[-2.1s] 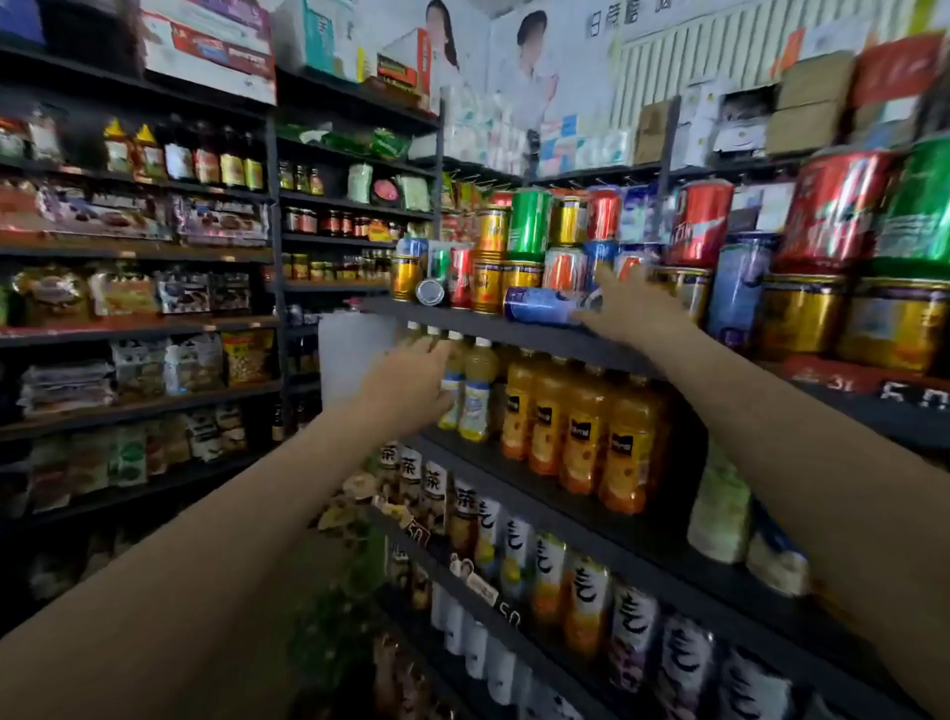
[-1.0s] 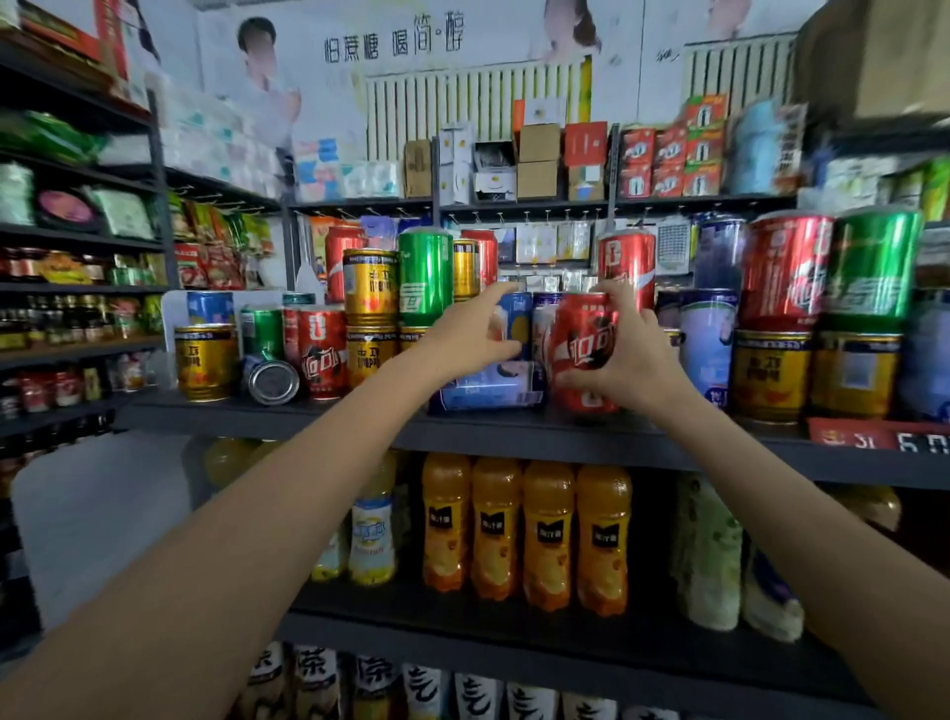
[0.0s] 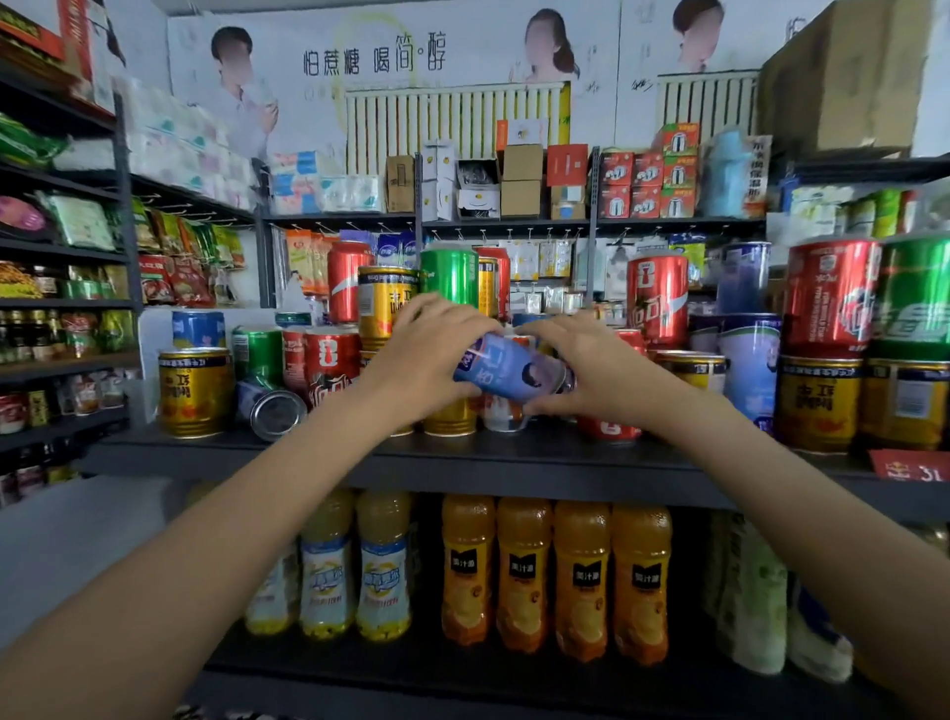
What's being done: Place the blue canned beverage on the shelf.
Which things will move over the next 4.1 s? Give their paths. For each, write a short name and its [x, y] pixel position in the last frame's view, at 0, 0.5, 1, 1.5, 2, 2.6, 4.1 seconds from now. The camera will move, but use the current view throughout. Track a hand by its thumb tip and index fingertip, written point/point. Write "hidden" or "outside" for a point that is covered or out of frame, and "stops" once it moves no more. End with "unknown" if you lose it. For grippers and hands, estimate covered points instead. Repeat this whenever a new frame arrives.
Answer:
blue almond drink can: [512, 368] [545, 378] [558, 372] stops
blue almond drink can: [272, 410] [272, 410] [272, 410] [244, 402] [255, 314] [269, 372] [263, 379]
gold Red Bull can: [194, 390] [194, 390] [194, 390] [205, 393] [198, 392] [212, 393] [219, 394]
left hand: [492, 384]/[509, 319] [398, 346]/[424, 298] [246, 386]/[261, 353] [175, 394]/[187, 333] [174, 365]/[184, 328] [195, 372]/[197, 323] [146, 374]/[148, 357]
right hand: [517, 408]/[510, 322] [505, 398]/[558, 378] [333, 353]/[373, 326] [237, 415]/[250, 360] [216, 329]/[274, 286] [242, 388]/[281, 354] [180, 387]/[193, 324]

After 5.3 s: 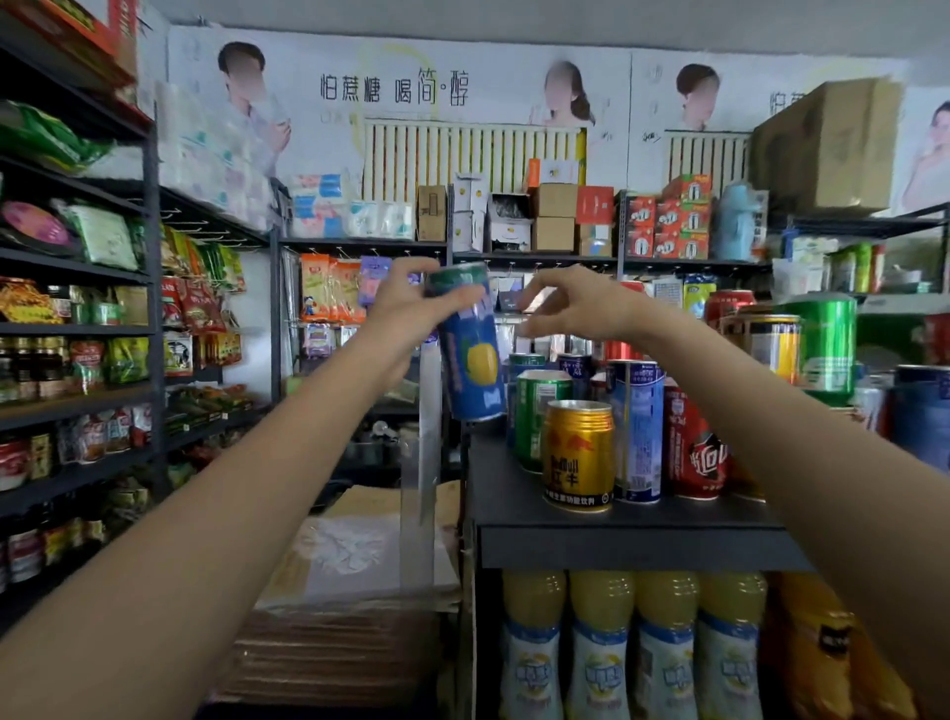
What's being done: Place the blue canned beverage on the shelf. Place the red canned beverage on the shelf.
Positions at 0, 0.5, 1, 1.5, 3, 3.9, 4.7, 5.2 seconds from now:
blue almond drink can: [635, 430] [635, 430] [635, 430] [635, 430] [616, 427] [604, 430] [748, 440] [748, 440]
blue can with yellow lemon picture: [471, 343] [488, 417] [504, 419] [504, 419] hidden hidden hidden hidden
green Sprite can: [539, 416] [530, 416] [570, 252] [504, 313] [519, 430] [612, 442] stops
red Coca-Cola can with white lettering: hidden hidden hidden hidden hidden [623, 429] [785, 300] [722, 387]
left hand: [479, 290]/[446, 270] [511, 372]/[479, 344] [508, 294]/[494, 296] [501, 305]/[471, 279] [550, 404]/[477, 363] [579, 363]/[578, 341] [662, 259]/[657, 273] [716, 359]/[674, 330]
right hand: [511, 336]/[514, 317] [528, 399]/[514, 360] [569, 261]/[620, 215] [532, 353]/[548, 320] [576, 370]/[596, 356] [588, 402]/[595, 371] [763, 360]/[726, 238] [670, 423]/[669, 340]

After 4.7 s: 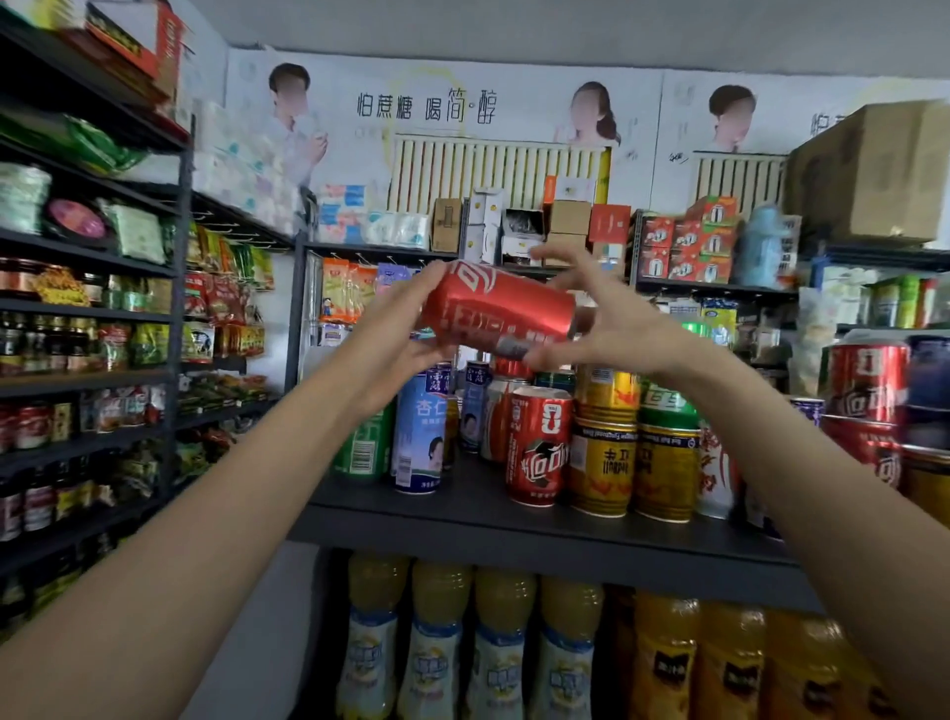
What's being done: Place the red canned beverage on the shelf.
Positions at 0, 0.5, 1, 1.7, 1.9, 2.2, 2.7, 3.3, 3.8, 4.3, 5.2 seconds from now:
red Coca-Cola can with white lettering: [502, 310] [477, 391] [473, 428] [479, 429] [478, 429] [478, 429] hidden hidden hidden hidden hidden
red Coca-Cola can with black lettering: [537, 445] [537, 445] [536, 447] [583, 311] [563, 261] [524, 341] [495, 443] [481, 437] [490, 438] stops
green Sprite can: [669, 401] [669, 401] [669, 401] [669, 401] [669, 401] [669, 401] [669, 401] [669, 401] [669, 401] [721, 324] [549, 449]
gold Red Bull can: [607, 389] [607, 389] [607, 389] [607, 389] [607, 389] [607, 389] [607, 389] [607, 389] [607, 389] [622, 373] [617, 340]
left hand: [445, 269]/[458, 283] [499, 366]/[489, 338] [500, 405]/[501, 378] [493, 394]/[505, 375] [495, 254]/[522, 288] [542, 338]/[524, 301] [524, 435]/[516, 382] [485, 428]/[505, 387] [588, 361]/[588, 305] [622, 373]/[606, 314] [485, 388]/[483, 379]
right hand: [524, 369]/[523, 253] [464, 425]/[501, 349] [544, 447]/[505, 383] [593, 347]/[595, 241] [555, 304]/[628, 218] [494, 398]/[565, 338] [614, 380]/[619, 377] [612, 373]/[620, 310] [685, 356]/[726, 290] [680, 341]/[742, 298] [534, 445]/[512, 379]

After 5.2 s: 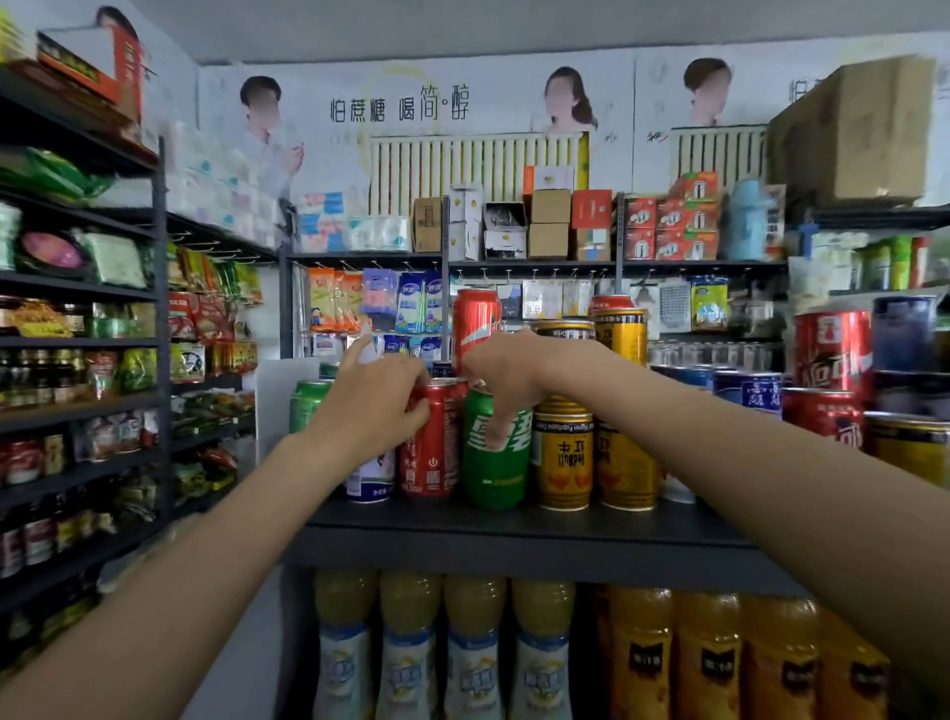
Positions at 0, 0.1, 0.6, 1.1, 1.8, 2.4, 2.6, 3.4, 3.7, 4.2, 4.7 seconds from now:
red Coca-Cola can with black lettering: [430, 441] [428, 441] [438, 461] stops
green Sprite can: [497, 447] [495, 446] [496, 445] [501, 444] [521, 440] [521, 440] [521, 440] [510, 435] [513, 436] [507, 438] [504, 441]
gold Red Bull can: [564, 330] [564, 330] [564, 330] [613, 311] [607, 320] [563, 304] [547, 294] [567, 353] [560, 331] [531, 355] [562, 348]
left hand: [432, 390]/[431, 380] [431, 392]/[427, 382] [505, 377]/[506, 338] [524, 393]/[522, 350] [627, 365]/[580, 294] [554, 266]/[527, 255] [491, 311]/[488, 301] [518, 413]/[502, 391] [514, 413]/[504, 391] [517, 414]/[503, 391] [518, 421]/[510, 388]
right hand: [483, 444]/[463, 378] [484, 441]/[454, 373] [588, 348]/[597, 313] [580, 329]/[620, 266] [616, 276]/[616, 295] [540, 356]/[563, 246] [513, 342]/[554, 259] [546, 401]/[562, 316] [521, 366]/[558, 306] [516, 374]/[521, 329] [538, 398]/[541, 365]

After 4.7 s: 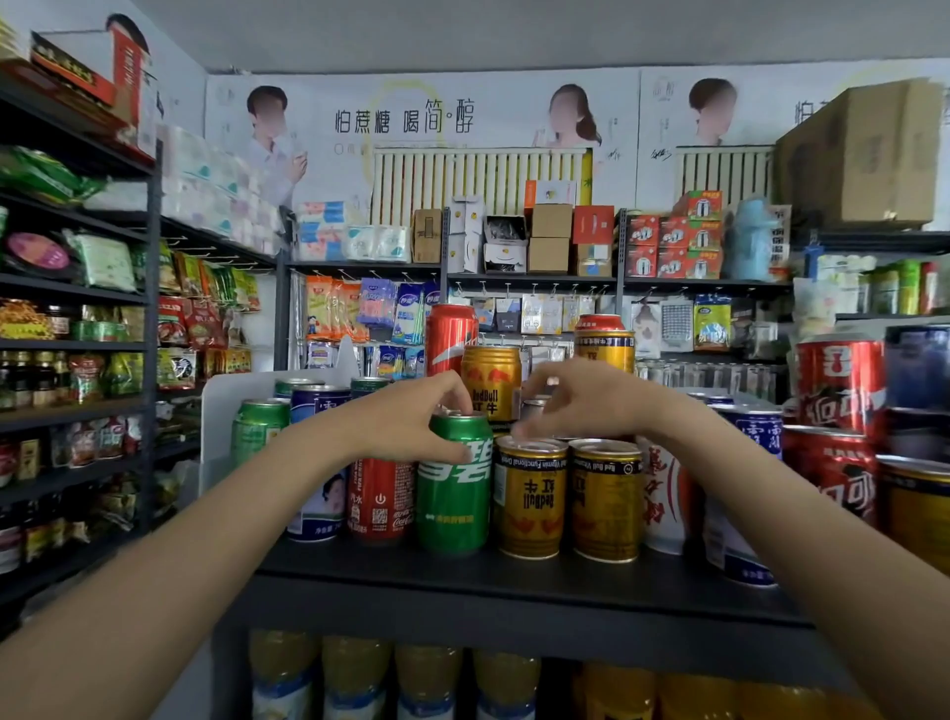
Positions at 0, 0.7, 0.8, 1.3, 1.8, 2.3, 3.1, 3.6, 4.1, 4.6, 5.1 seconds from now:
gold Red Bull can: [530, 497] [596, 293] [585, 308] [528, 482] [524, 504] [546, 509] [540, 507] [528, 505] stops
gold Red Bull can: [606, 500] [606, 500] [606, 500] [610, 501] [600, 499] [667, 392] [631, 515] [604, 507] stops
gold Red Bull can: [604, 350] [604, 350] [604, 350] [604, 350] [604, 350] [604, 350] [604, 350] [604, 350] [602, 350] [584, 327] [553, 391]
left hand: [480, 455]/[474, 416] [525, 318]/[522, 330] [546, 306]/[549, 323] [565, 457]/[540, 414] [554, 464]/[526, 440] [662, 379]/[646, 394] [577, 460]/[566, 443] [564, 449]/[566, 431] [547, 339]/[543, 329] [581, 281]/[560, 256] [513, 357]/[525, 337]
right hand: [503, 430]/[512, 391] [588, 286]/[644, 242] [565, 315]/[638, 261] [581, 477]/[581, 397] [599, 507]/[546, 426] [713, 433]/[682, 317] [586, 525]/[644, 440] [588, 408]/[612, 367] [572, 323]/[613, 283] [548, 348]/[573, 258] [527, 411]/[551, 347]

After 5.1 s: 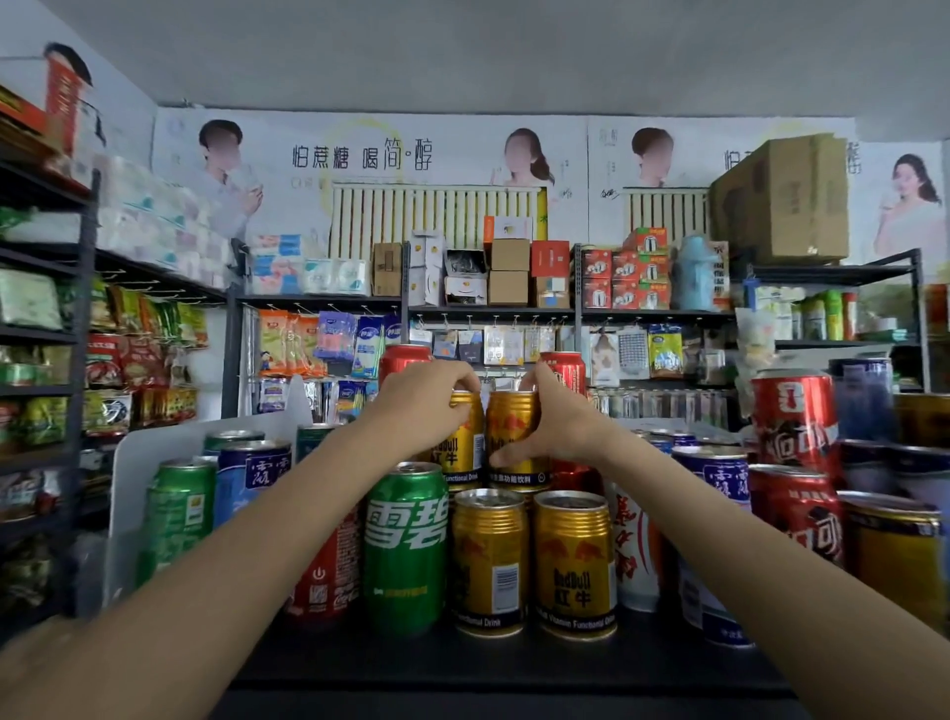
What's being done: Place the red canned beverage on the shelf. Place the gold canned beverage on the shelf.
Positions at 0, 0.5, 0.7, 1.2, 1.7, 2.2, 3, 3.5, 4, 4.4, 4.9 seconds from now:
blue almond drink can: [715, 549] [715, 549] [715, 549] [715, 549] [715, 549] [715, 549] [761, 549] [743, 550] [687, 555] [695, 552] [703, 552]
white and orange Jianlibao can: [637, 546] [637, 546] [637, 546] [638, 530] [648, 325] [647, 424] [632, 531] [651, 546] hidden hidden hidden
blue can with yellow lemon picture: hidden hidden hidden hidden [652, 493] [652, 493] [652, 493] [652, 493] [652, 493] [674, 477] [807, 262]
left hand: [472, 401]/[485, 380] [388, 378]/[415, 367] [420, 378]/[448, 369] [561, 446]/[582, 416] [590, 299]/[595, 329] [690, 392]/[636, 330] [659, 495]/[624, 455] [702, 511]/[688, 433] [690, 502]/[646, 454] [691, 503]/[643, 454] [735, 309]/[700, 304]
right hand: [489, 460]/[512, 389] [589, 420]/[587, 405] [614, 464]/[595, 446] [621, 501]/[592, 436] [680, 303]/[692, 257] [703, 479]/[676, 422] [740, 506]/[700, 437] [700, 502]/[724, 461] [677, 452]/[658, 429] [652, 425]/[655, 385] [866, 214]/[862, 205]

